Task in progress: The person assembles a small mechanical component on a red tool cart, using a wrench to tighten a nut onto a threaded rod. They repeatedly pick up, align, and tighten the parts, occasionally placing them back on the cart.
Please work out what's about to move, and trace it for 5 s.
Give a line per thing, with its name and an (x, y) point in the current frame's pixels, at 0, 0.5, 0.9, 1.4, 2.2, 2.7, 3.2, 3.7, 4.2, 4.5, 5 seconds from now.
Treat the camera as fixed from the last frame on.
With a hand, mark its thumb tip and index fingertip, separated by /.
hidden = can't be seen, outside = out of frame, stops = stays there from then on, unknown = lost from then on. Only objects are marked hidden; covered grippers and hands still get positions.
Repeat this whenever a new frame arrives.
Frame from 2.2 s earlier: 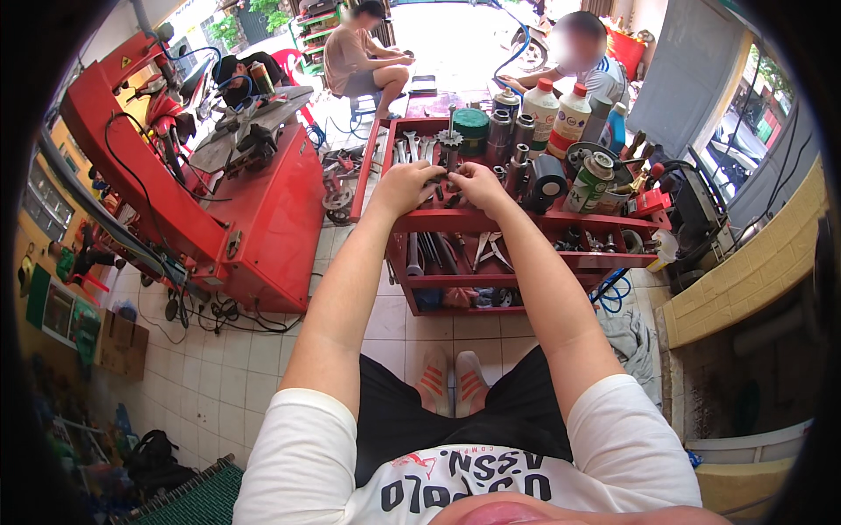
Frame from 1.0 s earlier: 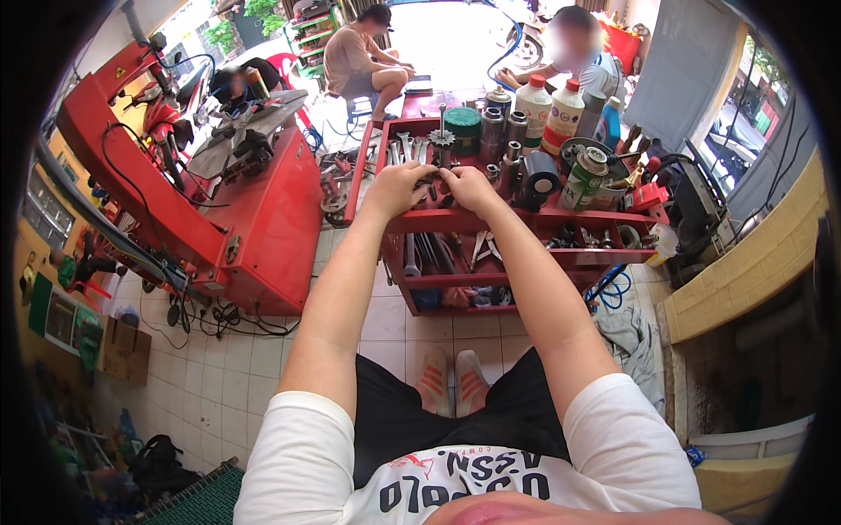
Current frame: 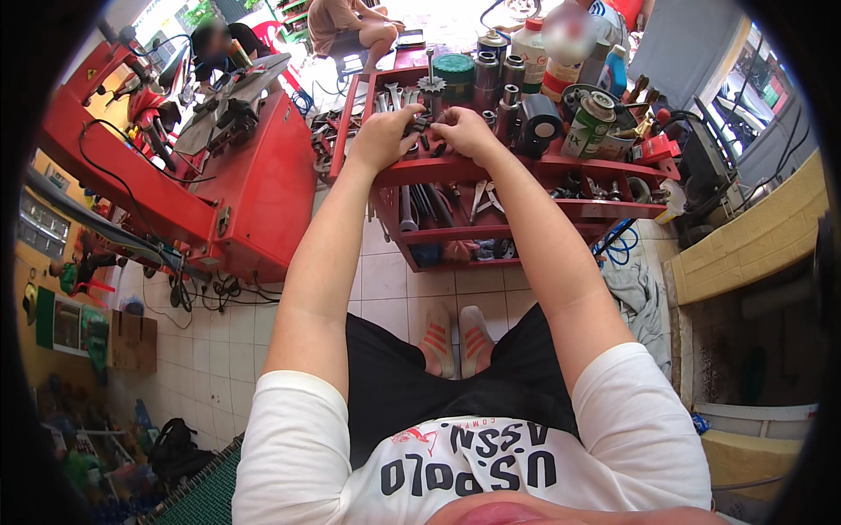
left hand: (415, 136)/(420, 111) (415, 137)/(419, 113) (417, 135)/(426, 117) (416, 134)/(425, 118) (415, 133)/(429, 109) (416, 132)/(432, 111) (415, 134)/(429, 112) (419, 135)/(431, 112) (415, 134)/(425, 112) (414, 136)/(423, 116) (402, 131)/(399, 110)

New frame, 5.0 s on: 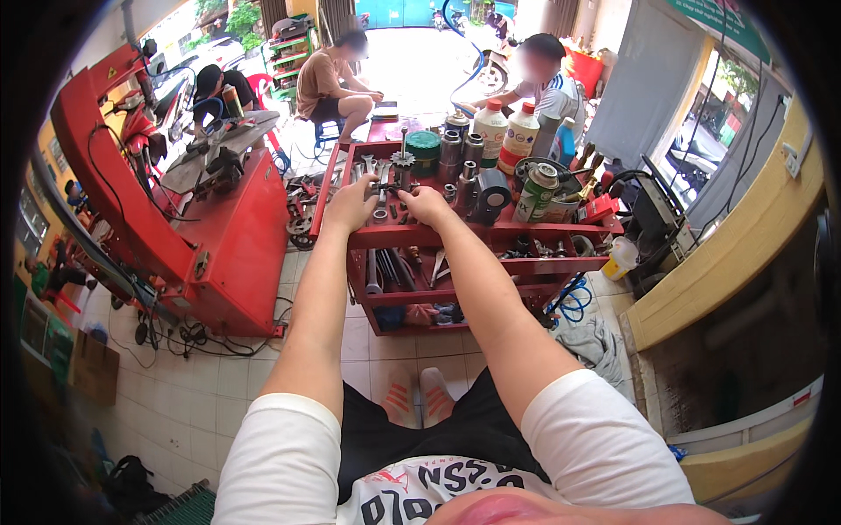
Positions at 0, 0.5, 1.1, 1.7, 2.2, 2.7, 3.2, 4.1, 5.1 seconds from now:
dark metal threaded tool with handle: (382, 188) (381, 192) (381, 191) (381, 190) (381, 191) (380, 186) (370, 174) (372, 175) (362, 184)
right hand: (400, 195)/(408, 205) (392, 210)/(409, 205) (392, 210)/(409, 204) (393, 210)/(406, 203) (392, 210)/(407, 209) (396, 211)/(409, 207) (415, 197)/(418, 200) (407, 198)/(413, 196) (396, 208)/(404, 204)

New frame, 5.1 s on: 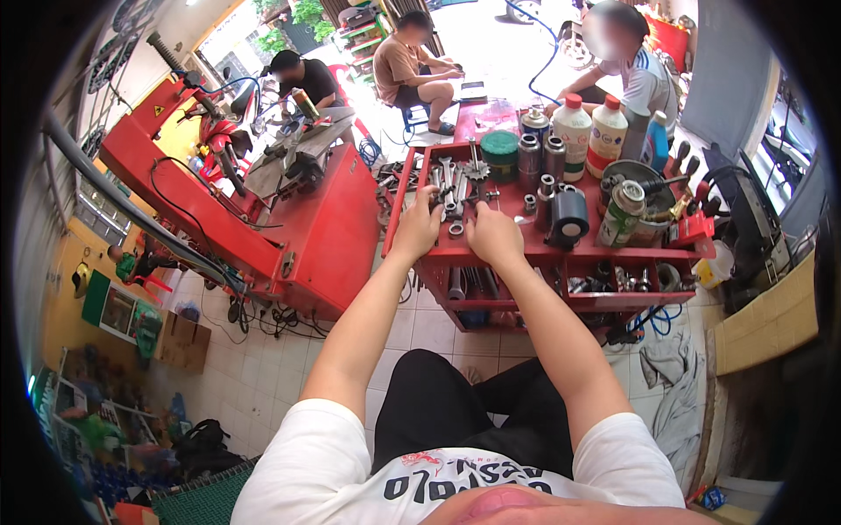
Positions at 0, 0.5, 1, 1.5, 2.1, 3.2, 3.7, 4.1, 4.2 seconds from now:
right hand: (473, 223)/(483, 218) (476, 224)/(486, 219) (479, 220)/(491, 216) (477, 218)/(488, 212) (466, 216)/(471, 210) (485, 173)/(496, 171) (487, 174)/(497, 174) (474, 175)/(484, 173) (472, 176)/(482, 173)

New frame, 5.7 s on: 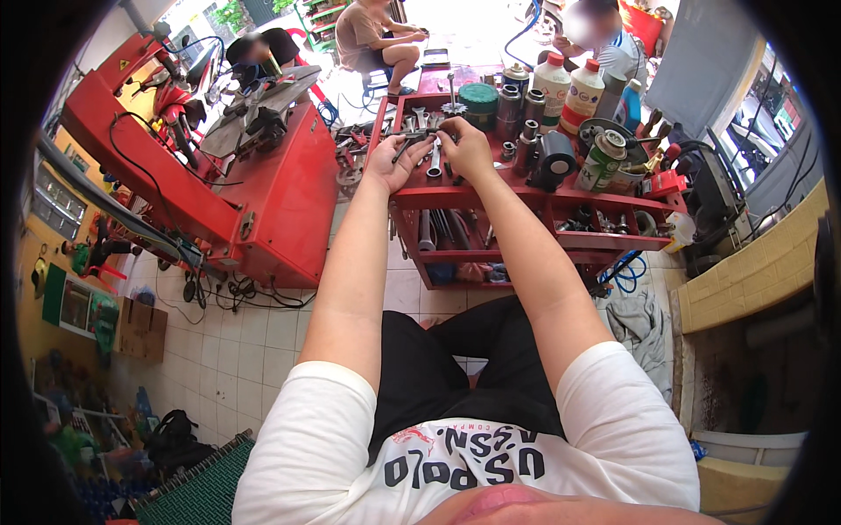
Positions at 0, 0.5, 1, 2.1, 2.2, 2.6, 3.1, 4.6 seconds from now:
left hand: (402, 136)/(420, 133) (407, 138)/(425, 136) (419, 138)/(430, 137) (427, 139)/(427, 140) (427, 139)/(427, 140) (428, 137)/(430, 138) (420, 135)/(427, 134) (410, 132)/(417, 133)
right hand: (441, 135)/(444, 128) (442, 133)/(444, 129) (444, 126)/(451, 143) (437, 135)/(444, 149) (438, 134)/(444, 145) (438, 146)/(446, 144) (441, 154)/(446, 150) (434, 139)/(436, 128)

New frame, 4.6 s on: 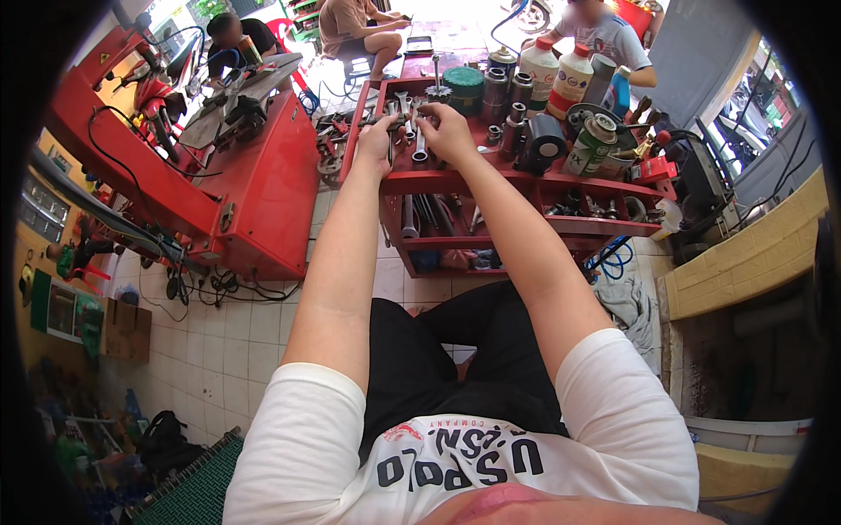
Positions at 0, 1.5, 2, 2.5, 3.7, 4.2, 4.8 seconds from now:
left hand: (394, 116)/(401, 116) (401, 118)/(408, 117) (402, 117)/(409, 116) (410, 119)/(408, 119) (416, 121)/(411, 125) stops
right hand: (420, 122)/(421, 111) (451, 104)/(439, 100) (440, 111)/(434, 112) (434, 116)/(432, 116) (431, 114)/(427, 120) (427, 118)/(427, 129) (428, 116)/(428, 130)

